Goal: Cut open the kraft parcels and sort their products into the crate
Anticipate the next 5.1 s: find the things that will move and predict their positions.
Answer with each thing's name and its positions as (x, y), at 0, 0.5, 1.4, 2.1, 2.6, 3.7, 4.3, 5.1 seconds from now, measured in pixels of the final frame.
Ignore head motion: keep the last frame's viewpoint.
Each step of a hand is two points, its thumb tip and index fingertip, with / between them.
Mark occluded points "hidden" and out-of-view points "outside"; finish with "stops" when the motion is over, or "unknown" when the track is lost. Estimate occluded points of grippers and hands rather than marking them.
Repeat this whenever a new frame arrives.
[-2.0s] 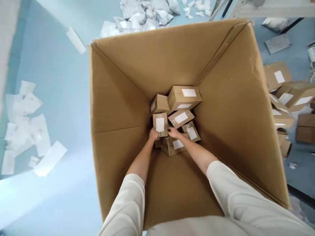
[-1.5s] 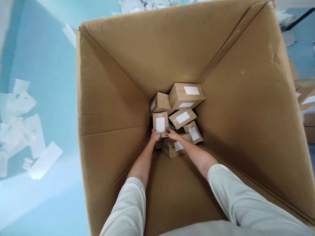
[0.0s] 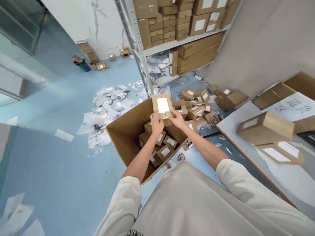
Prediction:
medium kraft parcel with white label: (162, 107) (216, 105) (261, 123) (253, 116) (243, 114) (249, 111) stops
large kraft parcel with white labels: (265, 128) (265, 128) (265, 128) (265, 128) (265, 128) (285, 134) (268, 132) (258, 127)
left hand: (161, 119)/(157, 111) (208, 117)/(208, 107) (249, 130)/(252, 123) (245, 119)/(240, 114) (231, 114)/(231, 111) (287, 127)/(291, 115) (259, 132)/(264, 128) (251, 126)/(249, 120)
right hand: (169, 117)/(168, 111) (216, 119)/(217, 113) (253, 133)/(255, 130) (247, 126)/(251, 125) (241, 123)/(247, 121) (305, 140)/outside (273, 147)/(281, 139) (261, 145)/(265, 135)

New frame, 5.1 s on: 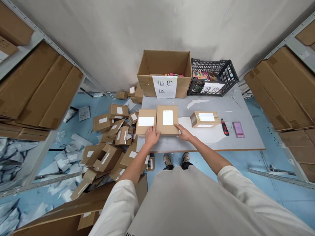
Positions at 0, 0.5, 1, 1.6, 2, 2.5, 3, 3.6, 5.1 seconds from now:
small flat taped kraft parcel: (205, 119) (205, 118) (202, 117) (203, 115) (200, 117) (199, 121) (196, 120) (195, 121) (209, 122)
left hand: (160, 131)/(156, 125) (181, 122)/(181, 116) (198, 117)/(196, 111) (198, 117)/(195, 108) (196, 121)/(193, 117) (197, 128)/(197, 124) (194, 126)/(194, 120) (196, 127)/(195, 121) (210, 128)/(209, 121)
right hand: (179, 136)/(174, 124) (197, 125)/(193, 118) (214, 119)/(213, 113) (214, 120)/(214, 110) (212, 119)/(211, 116) (209, 123)/(208, 115) (204, 125)/(204, 125) (203, 123)/(201, 122) (217, 130)/(214, 123)

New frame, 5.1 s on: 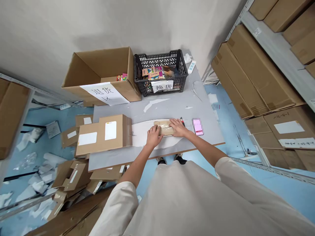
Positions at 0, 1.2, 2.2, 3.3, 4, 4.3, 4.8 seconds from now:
red and black utility knife: (183, 122) (182, 124) (183, 126) (189, 119) (164, 126) stops
left hand: (163, 134)/(162, 127) (162, 134)/(160, 127) (162, 134)/(160, 126) (162, 133)/(160, 126) (159, 140)/(163, 134) stops
right hand: (173, 135)/(169, 128) (183, 132)/(182, 128) (199, 132)/(197, 129) (190, 120)/(188, 119) (167, 127)/(166, 126) stops

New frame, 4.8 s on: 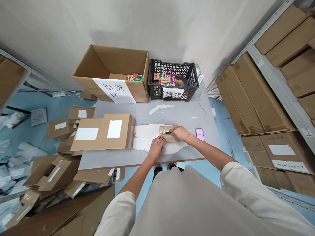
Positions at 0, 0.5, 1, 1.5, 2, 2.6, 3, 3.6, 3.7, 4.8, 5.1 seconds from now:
red and black utility knife: (168, 133) (168, 134) (168, 132) (172, 131) (170, 132) (169, 133) (175, 132) (191, 130) (195, 130) (191, 131) (188, 130)
left hand: (161, 145)/(166, 140) (161, 146)/(166, 139) (161, 146)/(166, 139) (161, 146)/(166, 138) (164, 140)/(163, 133) (164, 139)/(162, 131) (164, 139)/(163, 131) (163, 139)/(162, 132) (163, 139)/(163, 132) (176, 140)/(178, 134) (176, 140)/(178, 134)
right hand: (172, 134)/(172, 133) (173, 134)/(172, 133) (172, 134)/(171, 133) (177, 132)/(176, 132) (174, 132)/(173, 132) (173, 133)/(172, 133) (182, 132)/(179, 133) (196, 131)/(195, 132) (198, 131)/(198, 132) (193, 132)/(191, 133) (191, 132)/(189, 132)

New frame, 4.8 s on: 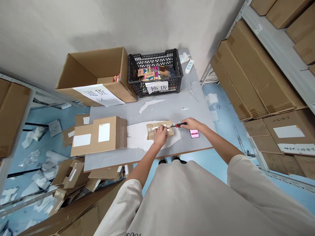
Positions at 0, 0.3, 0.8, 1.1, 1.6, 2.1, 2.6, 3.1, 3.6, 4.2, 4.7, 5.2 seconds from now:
red and black utility knife: (180, 125) (178, 124) (180, 129) (182, 128) (180, 130) (179, 130) (179, 129) (179, 129) (179, 129) (179, 127) (181, 120) (166, 119)
left hand: (166, 136)/(168, 129) (166, 136)/(167, 130) (166, 136)/(167, 129) (167, 134)/(167, 125) (164, 128)/(167, 122) (165, 127)/(165, 121) (164, 127)/(165, 121) (164, 126)/(165, 121) (164, 126)/(165, 122) (164, 126)/(165, 121) (166, 129)/(165, 123) (156, 136)/(156, 133)
right hand: (181, 126)/(181, 126) (180, 126)/(179, 126) (180, 132)/(183, 133) (182, 130)/(183, 132) (182, 132)/(179, 128) (179, 132)/(177, 127) (180, 131)/(177, 127) (180, 131)/(177, 127) (181, 130)/(178, 126) (180, 129)/(177, 125) (182, 123)/(181, 119) (168, 123)/(167, 120)

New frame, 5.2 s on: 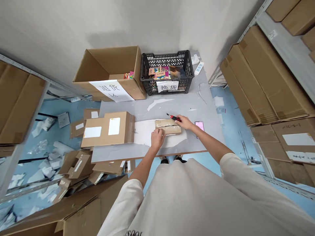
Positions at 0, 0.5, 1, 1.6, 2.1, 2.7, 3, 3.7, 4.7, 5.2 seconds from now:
red and black utility knife: (174, 118) (177, 126) (184, 122) (190, 125) (185, 123) (182, 124) (182, 125) (185, 128) stops
left hand: (163, 134)/(163, 131) (161, 129)/(162, 124) (175, 130)/(169, 120) (168, 134)/(172, 123) (169, 134)/(174, 127) (170, 134)/(174, 127) (170, 134)/(174, 127) (171, 134)/(174, 127) (167, 126)/(169, 118) (167, 124)/(169, 119)
right hand: (176, 121)/(175, 119) (176, 129)/(177, 128) (184, 125)/(185, 125) (190, 128)/(190, 127) (186, 125)/(186, 126) (183, 126)/(183, 126) (183, 127)/(184, 127) (184, 131)/(186, 132) (186, 131)/(181, 128) (186, 130)/(183, 125)

